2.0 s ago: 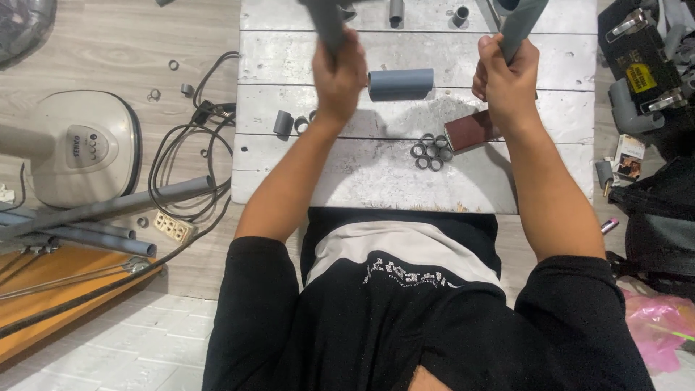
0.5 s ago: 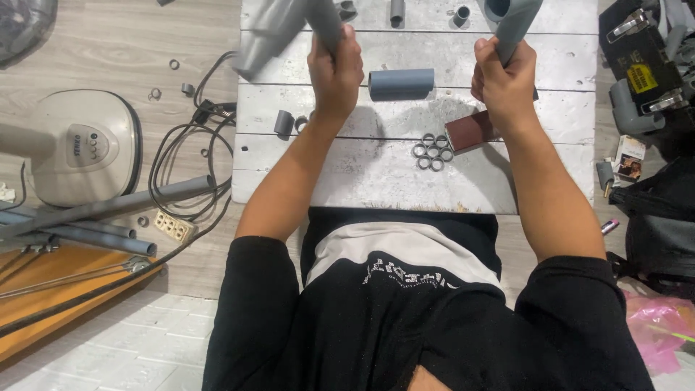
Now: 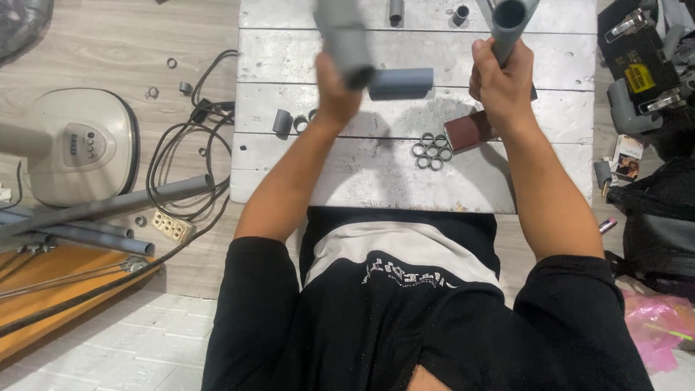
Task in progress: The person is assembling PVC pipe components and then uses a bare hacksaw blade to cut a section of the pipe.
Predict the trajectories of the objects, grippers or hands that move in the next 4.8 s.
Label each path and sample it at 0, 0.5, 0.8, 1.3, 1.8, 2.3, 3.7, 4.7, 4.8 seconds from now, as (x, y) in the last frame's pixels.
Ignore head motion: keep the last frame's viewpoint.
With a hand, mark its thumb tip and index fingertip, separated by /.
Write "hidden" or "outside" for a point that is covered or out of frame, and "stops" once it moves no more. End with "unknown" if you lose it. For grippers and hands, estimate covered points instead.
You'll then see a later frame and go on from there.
gray PVC pipe with tee fitting: (343, 43) (419, 55) (325, 22) (426, 81) (341, 22) (338, 24) (351, 35) (427, 78) (401, 36)
beveled PVC pipe with blue-gray elbow: (507, 30) (514, 29) (510, 30) (498, 31) (497, 33) (487, 39) (478, 43) (474, 46) (477, 60)
left hand: (373, 47)/(368, 45) (409, 85)/(411, 78) (356, 39)/(356, 53) (413, 95)/(420, 86) (372, 45)/(370, 53) (367, 45)/(367, 42) (378, 58)/(380, 64) (415, 92)/(419, 83) (397, 75)/(399, 68)
right hand: (479, 41)/(486, 60) (476, 41)/(490, 67) (475, 42)/(483, 65) (468, 46)/(478, 67) (467, 47)/(477, 73) (461, 50)/(479, 78) (457, 54)/(476, 75) (460, 73)/(464, 68) (459, 63)/(463, 63)

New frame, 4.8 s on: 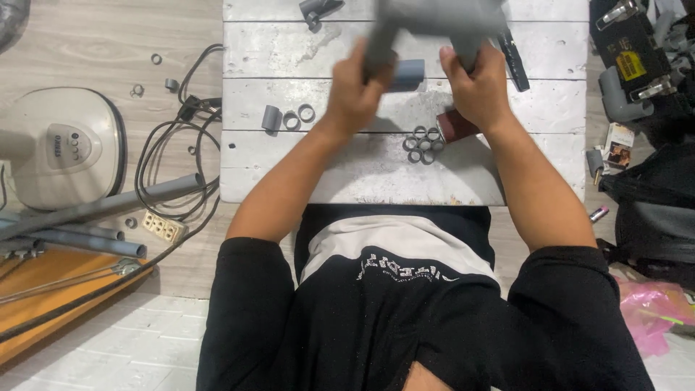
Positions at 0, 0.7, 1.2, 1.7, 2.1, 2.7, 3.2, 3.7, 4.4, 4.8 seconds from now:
gray PVC pipe with tee fitting: (389, 27) (383, 24) (364, 42) (313, 4) (407, 53) (384, 37) outside (405, 36) (361, 35) (361, 32)
beveled PVC pipe with blue-gray elbow: (467, 50) (463, 10) (464, 36) (464, 29) (464, 17) (465, 25) stops
left hand: (386, 68)/(388, 60) (375, 56)/(374, 49) (385, 64)/(380, 66) (352, 31)/(347, 22) (395, 70)/(395, 56) (386, 67)/(380, 56) (324, 19)/(322, 9) (396, 68)/(385, 42) (376, 58)/(368, 73) (374, 57)/(369, 49)
right hand: (449, 54)/(453, 54) (442, 51)/(451, 58) (443, 51)/(459, 67) (441, 49)/(456, 66) (449, 54)/(463, 66) (443, 47)/(459, 65) (444, 46)/(464, 68) stops

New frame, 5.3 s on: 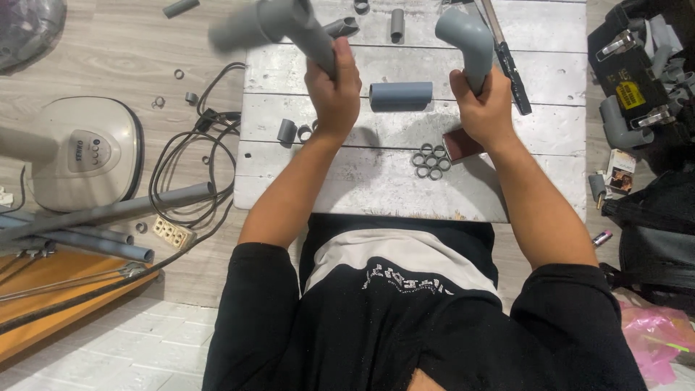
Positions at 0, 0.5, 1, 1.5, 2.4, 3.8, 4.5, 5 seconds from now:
gray PVC pipe with tee fitting: (304, 30) (352, 28) (392, 75) (281, 31) (285, 28) (382, 54) (393, 63) (340, 38)
left hand: (350, 48)/(350, 56) (372, 53)/(373, 55) (401, 93)/(392, 93) (317, 33)/(328, 54) (321, 31)/(327, 42) (382, 65)/(381, 58) (389, 75)/(386, 62) (366, 55)/(359, 52)

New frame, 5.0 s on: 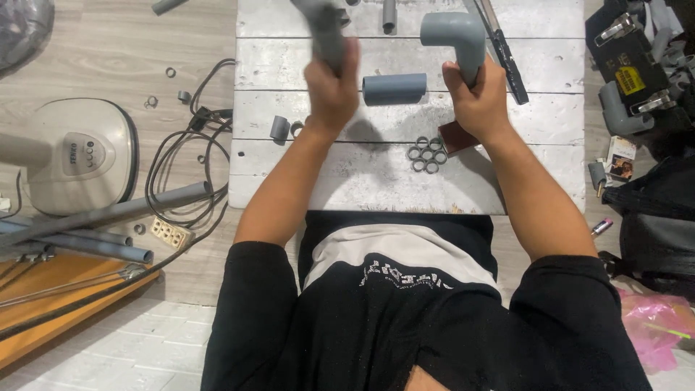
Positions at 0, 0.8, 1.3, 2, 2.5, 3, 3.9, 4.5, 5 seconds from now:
gray PVC pipe with tee fitting: (328, 30) (369, 45) (400, 62) (399, 64) (391, 62) (395, 61) (387, 58) (387, 50) (383, 40)
beveled PVC pipe with blue-gray elbow: (468, 48) (466, 44) (468, 44) (469, 42) (470, 42) (483, 46) (466, 88) (469, 70) (497, 51)
left hand: (355, 47)/(349, 45) (372, 61)/(368, 60) (393, 81)/(392, 72) (394, 81)/(392, 74) (393, 80)/(390, 72) (396, 80)/(394, 72) (401, 83)/(391, 91) (397, 74)/(392, 76) (390, 68)/(392, 59)
right hand: (444, 63)/(459, 81) (445, 63)/(458, 78) (446, 62)/(459, 80) (445, 63)/(458, 79) (448, 62)/(464, 80) (450, 70)/(460, 92) (435, 111)/(448, 118) (434, 98)/(455, 105) (480, 60)/(480, 57)

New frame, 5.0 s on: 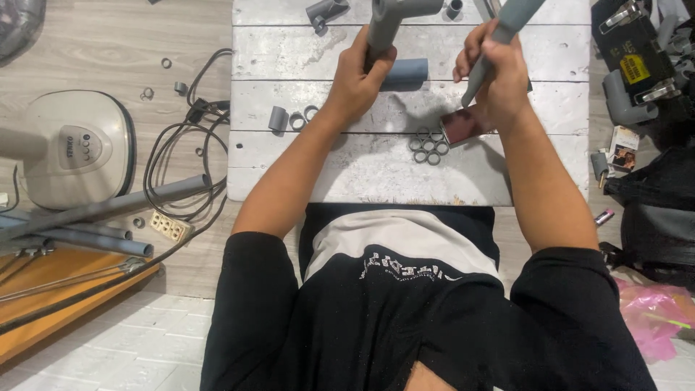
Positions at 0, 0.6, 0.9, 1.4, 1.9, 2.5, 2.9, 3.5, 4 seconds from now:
gray PVC pipe with tee fitting: (383, 26) (394, 37) (401, 40) (408, 51) (402, 60) (373, 38) (373, 39) (386, 50) (391, 54)
beveled PVC pipe with blue-gray elbow: (502, 37) (514, 21) (526, 18) (529, 26) (508, 40) (515, 24) (507, 33) (475, 49) (477, 52)
left hand: (391, 56)/(393, 47) (401, 67)/(401, 63) (399, 76)/(399, 77) (406, 85)/(407, 86) (414, 86)/(409, 94) (399, 66)/(394, 69) (397, 65)/(394, 70) (402, 78)/(401, 84) (406, 80)/(401, 90)
right hand: (484, 47)/(483, 44) (520, 13)/(511, 12) (529, 18)/(522, 6) (506, 34)/(503, 18) (483, 49)/(476, 24) (504, 24)/(485, 12) (477, 57)/(470, 54) (461, 88)/(444, 71) (448, 75)/(443, 72)

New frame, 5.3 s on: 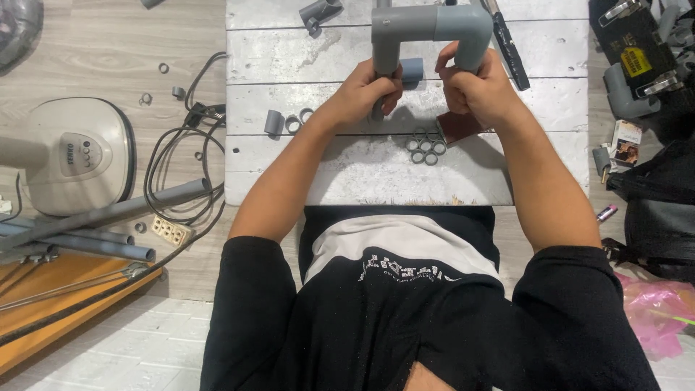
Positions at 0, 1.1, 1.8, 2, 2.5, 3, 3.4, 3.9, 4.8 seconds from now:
gray PVC pipe with tee fitting: (386, 50) (389, 61) (383, 52) (377, 48) (365, 40) (340, 28) (308, 17) (339, 26) (354, 41)
beveled PVC pipe with blue-gray elbow: (471, 48) (470, 54) (482, 42) (475, 45) (460, 53) (435, 57) (412, 94) (404, 93) (403, 90)
left hand: (397, 85)/(392, 92) (405, 86)/(398, 96) (399, 74)/(397, 81) (399, 70)/(394, 81) (389, 62)/(390, 68) (371, 46)/(370, 50) (340, 29)/(342, 30) (369, 43)/(376, 56) (381, 52)/(380, 88)
right hand: (444, 74)/(442, 68) (435, 75)/(435, 79) (446, 62)/(445, 69) (440, 64)/(441, 70) (435, 71)/(433, 74) (430, 86)/(424, 63) (412, 110)/(412, 80) (413, 80)/(412, 80) (408, 97)/(406, 60)

